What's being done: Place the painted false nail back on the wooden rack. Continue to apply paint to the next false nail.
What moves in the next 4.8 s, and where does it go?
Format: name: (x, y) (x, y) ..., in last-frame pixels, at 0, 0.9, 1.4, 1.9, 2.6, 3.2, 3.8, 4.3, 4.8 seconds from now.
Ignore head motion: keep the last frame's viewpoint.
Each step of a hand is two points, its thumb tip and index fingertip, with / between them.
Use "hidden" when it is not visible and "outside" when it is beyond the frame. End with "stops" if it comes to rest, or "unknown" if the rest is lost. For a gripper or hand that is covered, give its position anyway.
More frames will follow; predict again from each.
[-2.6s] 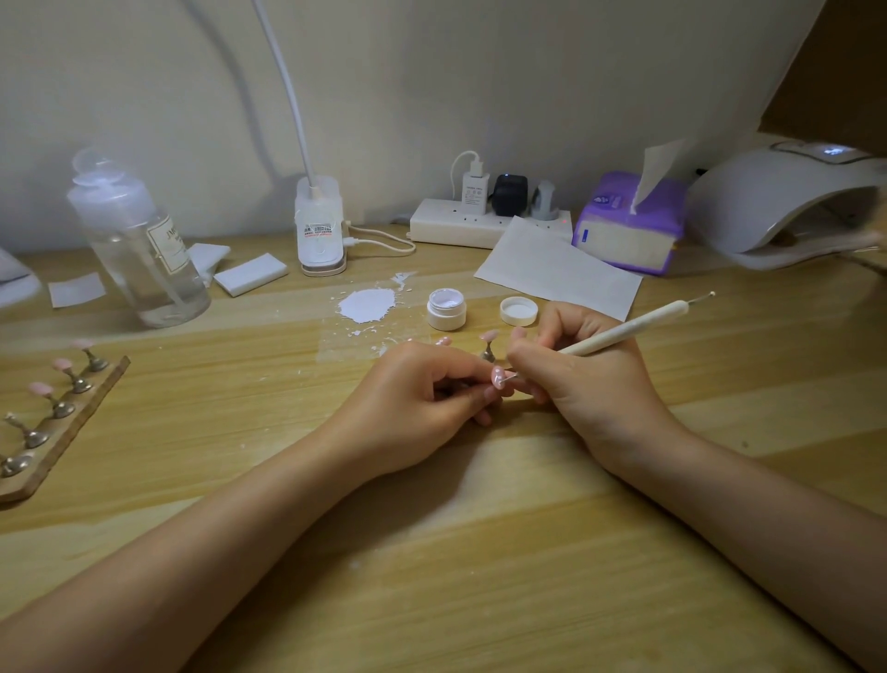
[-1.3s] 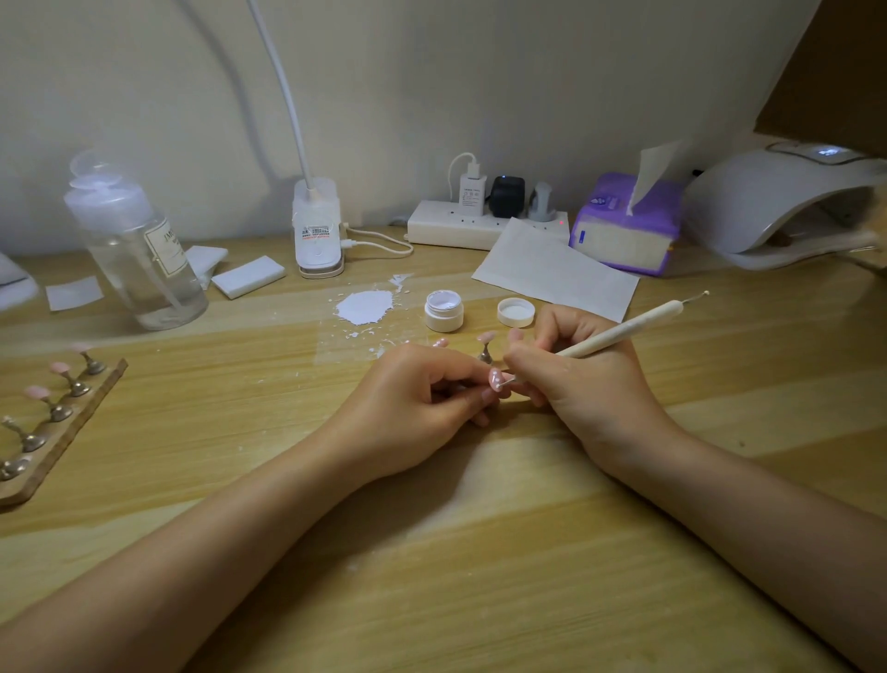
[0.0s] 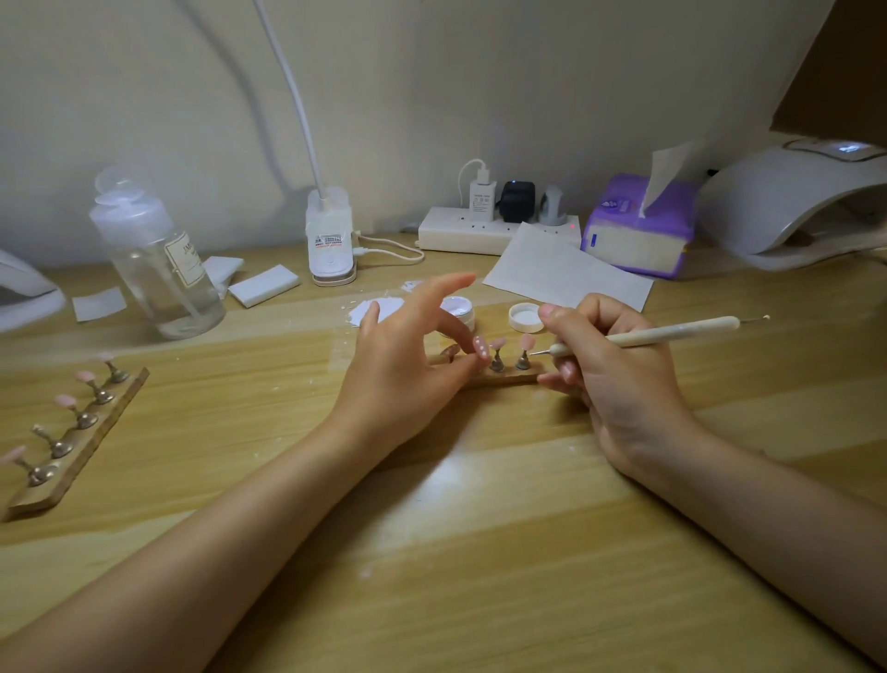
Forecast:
white dotting pen: (649, 336) (652, 336) (650, 335) (655, 336) (629, 259) (499, 250) (492, 251) (627, 259) (662, 347)
pink false nail on metal stand: (480, 350) (456, 359) hidden hidden hidden (446, 349) stops
pink false nail on metal stand: (498, 350) (478, 354) (471, 353) (498, 323) (529, 386) (530, 399) (533, 397) (522, 385) (525, 390)
pink false nail on metal stand: (525, 347) (507, 352) (497, 351) stops
wooden nail rack: (478, 376) (463, 381) (453, 384) (375, 386) stops
left hand: (487, 350)/(478, 268) (470, 375)/(469, 314) (484, 356)/(477, 340) (494, 315)/(491, 324) (531, 390)/(552, 372) (538, 402)/(535, 410) (531, 404)/(527, 408) (525, 397)/(530, 390) (536, 401)/(542, 391)
right hand: (535, 298)/(574, 338) (536, 298)/(579, 342) (535, 300)/(577, 341) (541, 298)/(586, 340) (508, 232)/(541, 263) (452, 280)/(473, 280) (447, 286)/(469, 283) (515, 217)/(535, 255) (521, 329)/(580, 356)

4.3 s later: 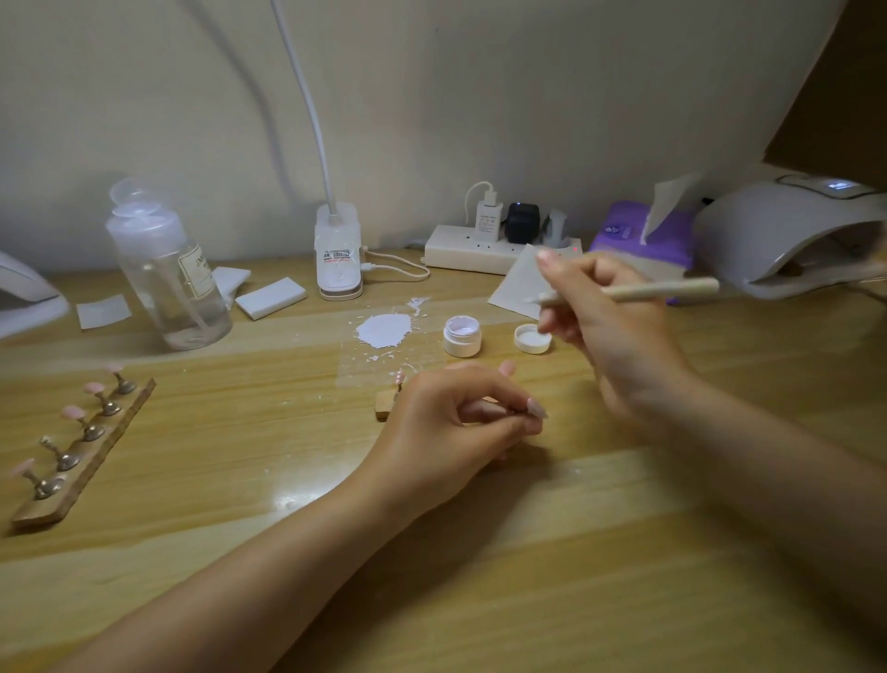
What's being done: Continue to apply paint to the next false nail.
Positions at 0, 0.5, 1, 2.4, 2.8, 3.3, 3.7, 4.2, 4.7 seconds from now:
white dotting pen: (638, 291) (670, 377) (655, 374) (652, 374) (650, 375) (651, 372) (668, 373) (634, 295) (501, 266)
right hand: (529, 246)/(548, 283) (533, 354)/(592, 384) (528, 372)/(585, 392) (528, 374)/(583, 391) (525, 372)/(581, 395) (526, 372)/(583, 392) (543, 360)/(596, 396) (515, 260)/(546, 294) (446, 287)/(483, 292)

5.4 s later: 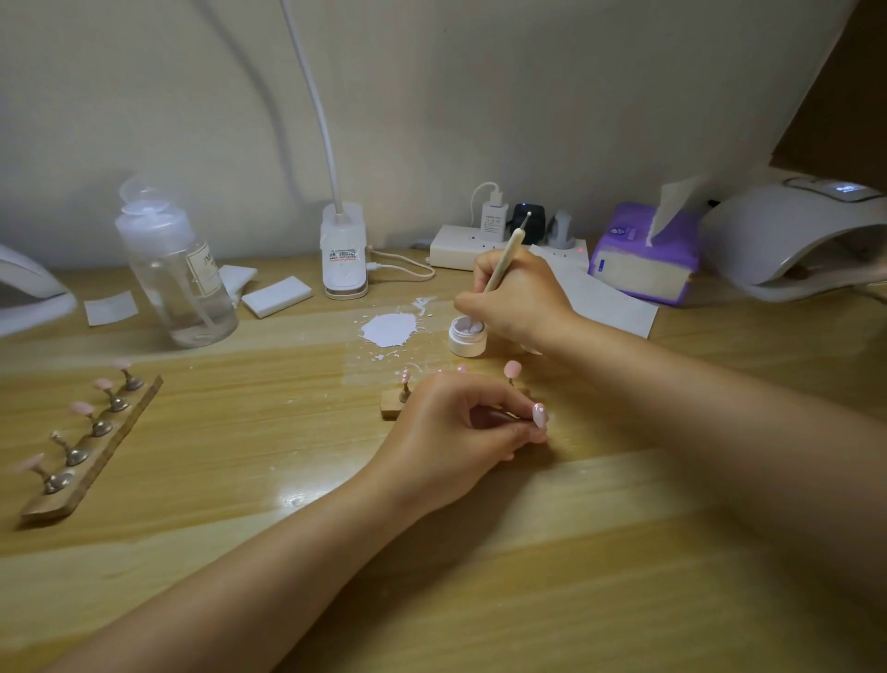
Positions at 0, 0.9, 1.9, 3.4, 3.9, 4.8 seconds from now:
white dotting pen: (500, 271) (667, 377) (657, 375) stops
right hand: (457, 300)/(478, 301) (538, 362)/(596, 389) (527, 379)/(587, 402) (543, 382)/(586, 401) (538, 383)/(587, 402) (533, 380)/(583, 400)

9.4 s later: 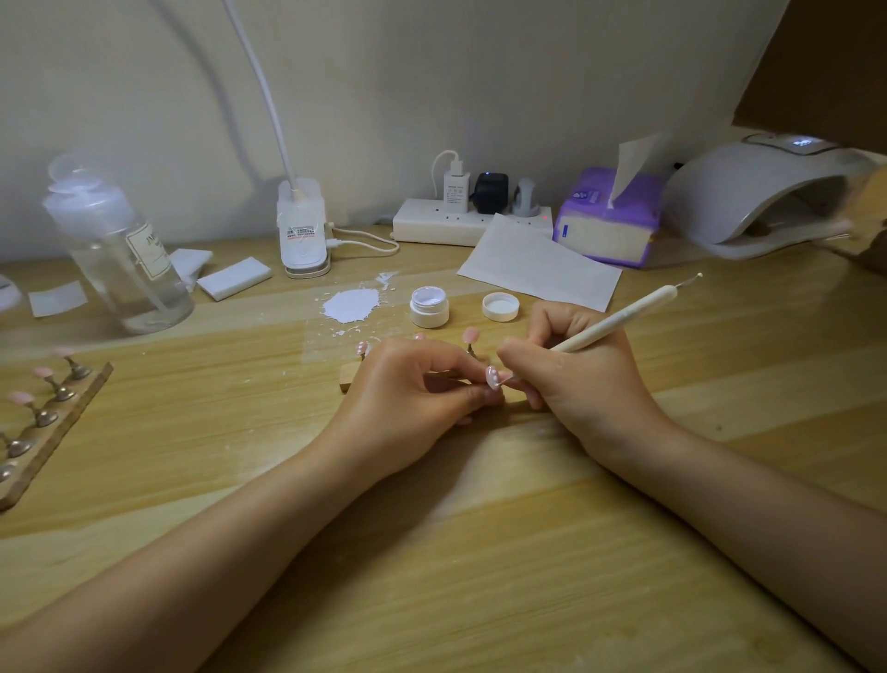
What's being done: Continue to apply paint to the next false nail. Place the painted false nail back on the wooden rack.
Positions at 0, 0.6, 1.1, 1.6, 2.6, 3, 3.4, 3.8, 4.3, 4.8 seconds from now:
white dotting pen: (601, 329) (602, 328) (602, 329) (603, 330) (604, 328) (603, 328) (611, 327) (639, 321) (630, 322) (627, 321)
pink false nail on metal stand: (492, 376) (493, 376) (492, 378) (492, 377) (493, 377) (493, 377) (492, 377) (467, 322) (447, 308) (446, 340)
left hand: (504, 391)/(517, 386) (503, 390)/(515, 385) (504, 391)/(516, 383) (503, 392)/(512, 383) (503, 392)/(514, 382) (503, 393)/(513, 384) (502, 392)/(513, 387) (478, 322)/(484, 303) (463, 321)/(454, 275) (477, 352)/(463, 304)
right hand: (493, 346)/(538, 363) (496, 347)/(537, 362) (492, 345)/(537, 362) (496, 347)/(537, 362) (493, 344)/(536, 360) (495, 344)/(538, 360) (491, 338)/(540, 357) (524, 298)/(575, 331) (515, 298)/(562, 335) (512, 298)/(558, 334)

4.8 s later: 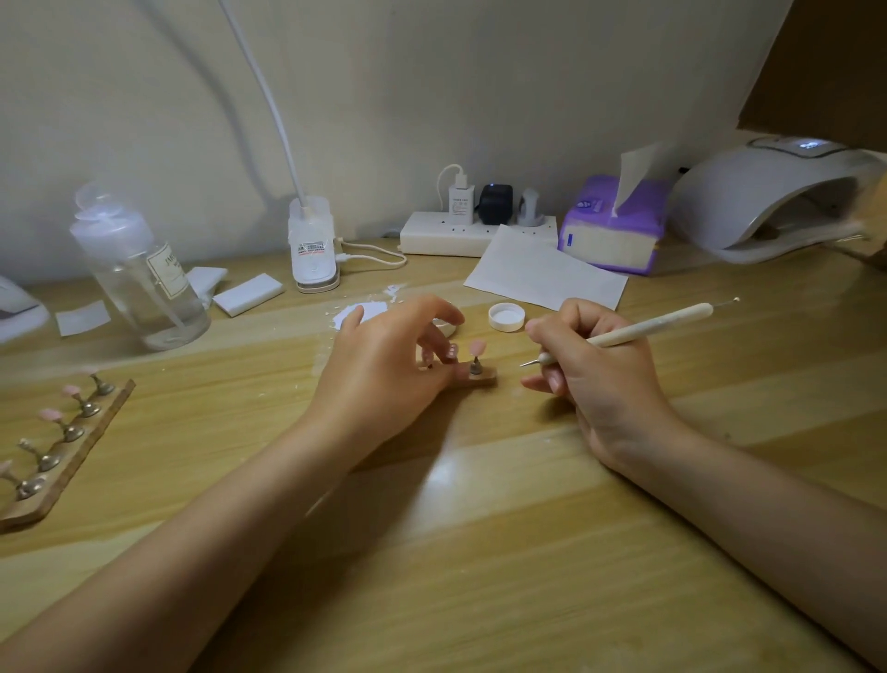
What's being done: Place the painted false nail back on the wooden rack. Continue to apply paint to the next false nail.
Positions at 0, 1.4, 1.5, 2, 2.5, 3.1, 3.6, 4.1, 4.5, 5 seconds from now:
white dotting pen: (629, 332) (635, 346) (590, 354) (579, 316) (557, 261) (489, 270) (485, 270) (550, 238) (615, 337) (611, 341)
pink false nail on metal stand: (477, 352) (508, 396) (499, 380) (478, 367) (489, 375) (487, 383) (487, 383) (487, 383) (491, 387) (493, 392)
left hand: (482, 363)/(468, 317) (506, 409)/(522, 412) (506, 396)/(518, 393) (495, 379)/(507, 379) (495, 391)/(508, 396) (488, 392)/(507, 393) (490, 389)/(508, 395) (489, 389)/(505, 398) (498, 395)/(519, 387) (496, 401)/(523, 390)
right hand: (515, 311)/(561, 345) (512, 308)/(552, 328) (499, 319)/(522, 320) (562, 296)/(540, 257) (540, 226)/(561, 241) (419, 244)/(452, 288) (440, 271)/(456, 296) (502, 173)/(478, 232) (486, 309)/(547, 356) (494, 351)/(541, 366)

